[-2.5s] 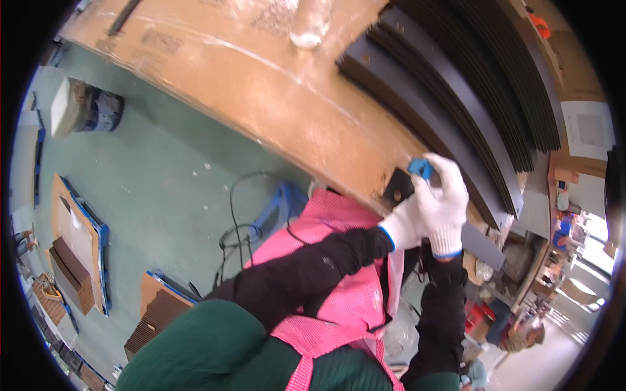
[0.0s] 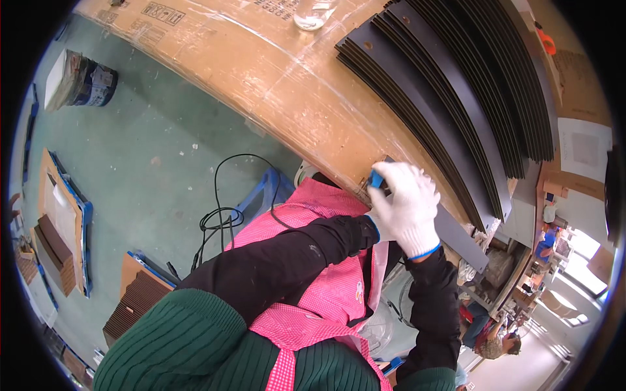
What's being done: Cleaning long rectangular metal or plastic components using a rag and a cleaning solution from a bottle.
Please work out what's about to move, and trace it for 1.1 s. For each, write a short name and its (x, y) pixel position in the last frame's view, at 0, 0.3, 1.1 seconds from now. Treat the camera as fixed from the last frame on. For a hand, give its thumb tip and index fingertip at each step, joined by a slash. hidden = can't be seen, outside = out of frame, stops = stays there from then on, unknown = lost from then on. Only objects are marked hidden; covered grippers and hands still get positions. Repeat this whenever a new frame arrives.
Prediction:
small blue rag: (377, 179) (408, 176) (375, 175)
right hand: (379, 186)/(383, 166) (402, 185)/(414, 166) (376, 183)/(378, 161)

